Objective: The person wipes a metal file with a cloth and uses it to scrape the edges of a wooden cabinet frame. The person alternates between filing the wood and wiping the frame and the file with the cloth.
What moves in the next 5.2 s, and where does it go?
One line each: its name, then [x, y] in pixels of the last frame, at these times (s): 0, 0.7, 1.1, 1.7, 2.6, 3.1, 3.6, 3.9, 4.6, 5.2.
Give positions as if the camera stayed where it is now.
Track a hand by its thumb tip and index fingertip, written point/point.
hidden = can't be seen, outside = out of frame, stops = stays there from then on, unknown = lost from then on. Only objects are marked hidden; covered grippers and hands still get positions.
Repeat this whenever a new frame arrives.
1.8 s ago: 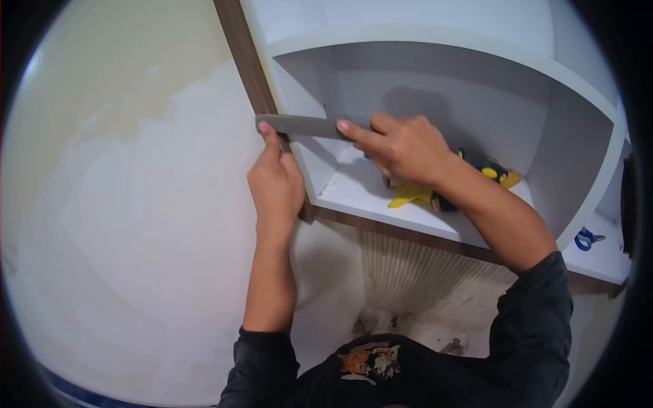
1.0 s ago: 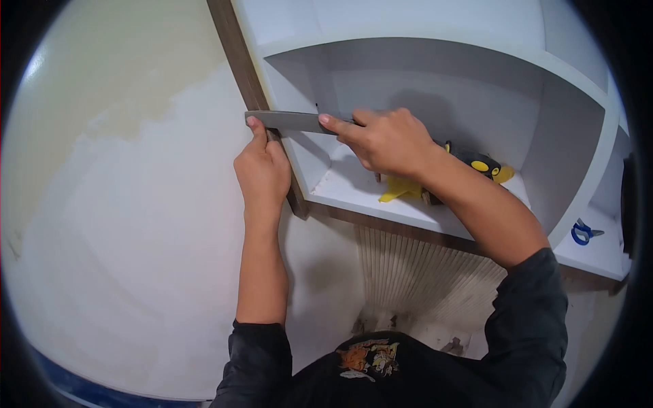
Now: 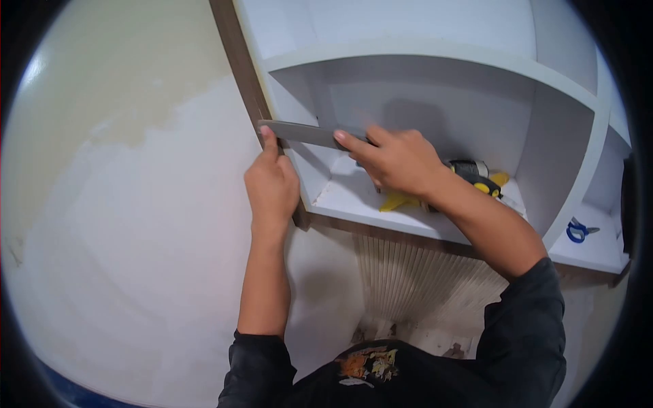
flat metal file with black handle: [319, 136] [302, 115] [320, 91] [338, 99] [328, 135] [317, 161] stops
left hand: [277, 154]/[267, 128] [263, 132]/[256, 112] [340, 284]/[339, 270] outside [313, 392]/[321, 380] [316, 195]/[287, 165] [330, 188]/[286, 157] [333, 190]/[290, 159] [336, 183]/[290, 151] [333, 185]/[290, 152]
right hand: [362, 153]/[332, 133] [346, 136]/[319, 115] [370, 130]/[343, 93] [363, 129]/[329, 97] [345, 144]/[319, 118] [369, 176]/[333, 159] [367, 178]/[329, 160] [366, 174]/[330, 158] [367, 175]/[331, 154] [368, 178]/[333, 160]

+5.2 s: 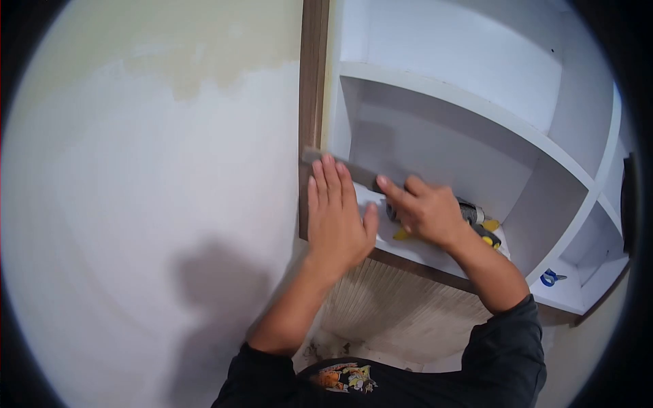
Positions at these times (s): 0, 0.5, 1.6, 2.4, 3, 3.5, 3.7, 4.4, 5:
flat metal file with black handle: [362, 176] [358, 155] [365, 143] [365, 155] [360, 159] [361, 172] [364, 179] [395, 181] [387, 181]
left hand: [368, 205]/[336, 161] [367, 187]/[333, 139] [368, 174]/[337, 126] [372, 192]/[342, 145] [367, 192]/[336, 148] [363, 200]/[332, 154] [364, 208]/[335, 161] [321, 159]/[310, 146] [332, 219]/[322, 215]
right hand: [400, 205]/[378, 181] [397, 191]/[376, 163] [396, 176]/[378, 148] [399, 185]/[381, 160] [396, 191]/[376, 168] [394, 199]/[375, 175] [398, 205]/[379, 180] [429, 209]/[417, 185] [425, 209]/[410, 182]

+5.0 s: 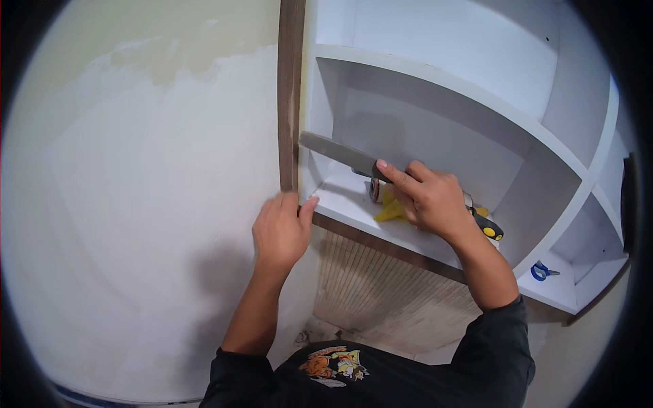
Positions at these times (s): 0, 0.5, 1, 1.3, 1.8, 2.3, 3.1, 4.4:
flat metal file with black handle: [358, 161] [346, 160] [339, 146] [339, 144] [342, 157] [338, 159] [334, 150] [342, 146]
left hand: [305, 199]/[297, 196] [358, 190]/[326, 151] [352, 178]/[321, 138] [350, 175]/[319, 134] [349, 182]/[319, 140] [344, 186]/[314, 144] unknown
right hand: [400, 190]/[380, 162] [385, 189]/[361, 164] [376, 175]/[352, 149] [379, 172]/[352, 146] [382, 179]/[354, 154] [374, 184]/[348, 159] [376, 181]/[347, 155] [379, 174]/[350, 146]

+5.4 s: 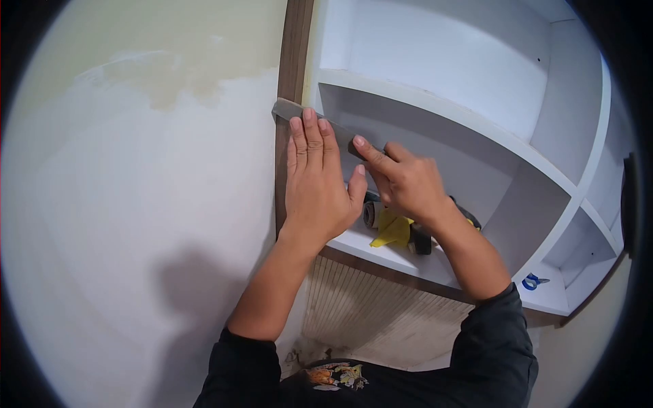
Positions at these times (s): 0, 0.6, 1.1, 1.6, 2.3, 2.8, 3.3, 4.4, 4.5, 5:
flat metal file with black handle: [343, 138] [345, 125] [357, 121] [344, 119] [337, 139] [339, 140] [333, 125] [335, 113] stops
left hand: [356, 177]/[324, 127] [359, 159]/[322, 108] [380, 162]/[342, 112] [351, 160]/[322, 114] [354, 167]/[312, 115] [351, 176]/[318, 118] [343, 154]/[310, 97] [339, 138]/[311, 81] [340, 149]/[315, 91] [338, 147]/[307, 87]
right hand: [376, 176]/[357, 145] [373, 162]/[357, 128] [387, 150]/[374, 125] [374, 139]/[373, 123] [351, 146]/[360, 157] [351, 151]/[359, 163] [343, 136]/[353, 150] [341, 125]/[348, 141] [341, 132]/[349, 149] [338, 130]/[347, 147]

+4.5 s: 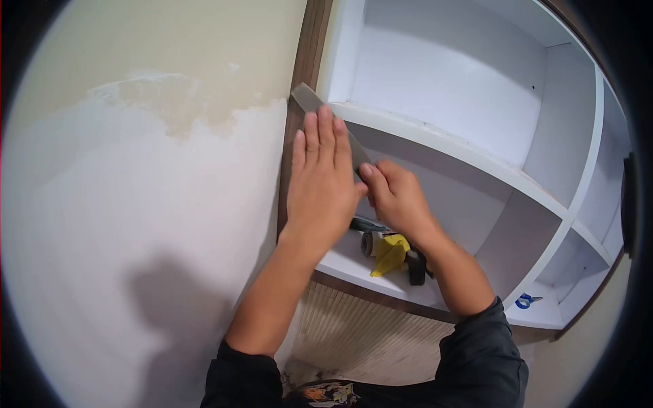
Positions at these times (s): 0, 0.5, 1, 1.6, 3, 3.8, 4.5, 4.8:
flat metal file with black handle: [358, 154] [354, 152] [360, 166] [357, 173] [359, 210] [356, 203] [354, 213] [349, 211]
right hand: [364, 168]/[369, 185] [360, 166]/[367, 183] [365, 174]/[374, 188] [366, 184]/[374, 197] [364, 210]/[373, 223] [366, 211]/[378, 222] [362, 220]/[375, 228] [361, 218]/[374, 230]

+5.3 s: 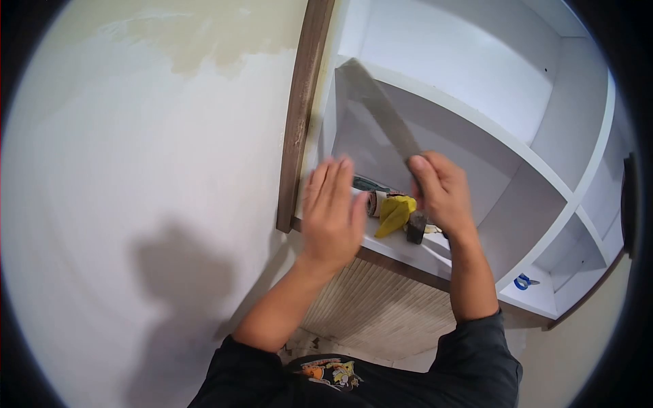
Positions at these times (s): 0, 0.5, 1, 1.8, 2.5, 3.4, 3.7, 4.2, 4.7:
flat metal file with black handle: [394, 126] [441, 159] [365, 291] [352, 350] [346, 360] [345, 332] [344, 303] [350, 273] [315, 248]
left hand: [361, 196]/[345, 159] [306, 136]/[302, 134] [295, 202]/[289, 205] [289, 211]/[279, 220] [288, 235]/[280, 191] [291, 327]/[284, 330] [293, 333]/[289, 333] [298, 325]/[297, 315] [307, 320]/[305, 306]
right hand: [412, 160]/[415, 183] [457, 211]/[446, 230] [382, 312]/[381, 326] [356, 358]/[360, 360] [353, 368]/[355, 369] [354, 342]/[359, 350] [347, 316]/[345, 323] [358, 300]/[359, 272] [309, 270]/[307, 252]

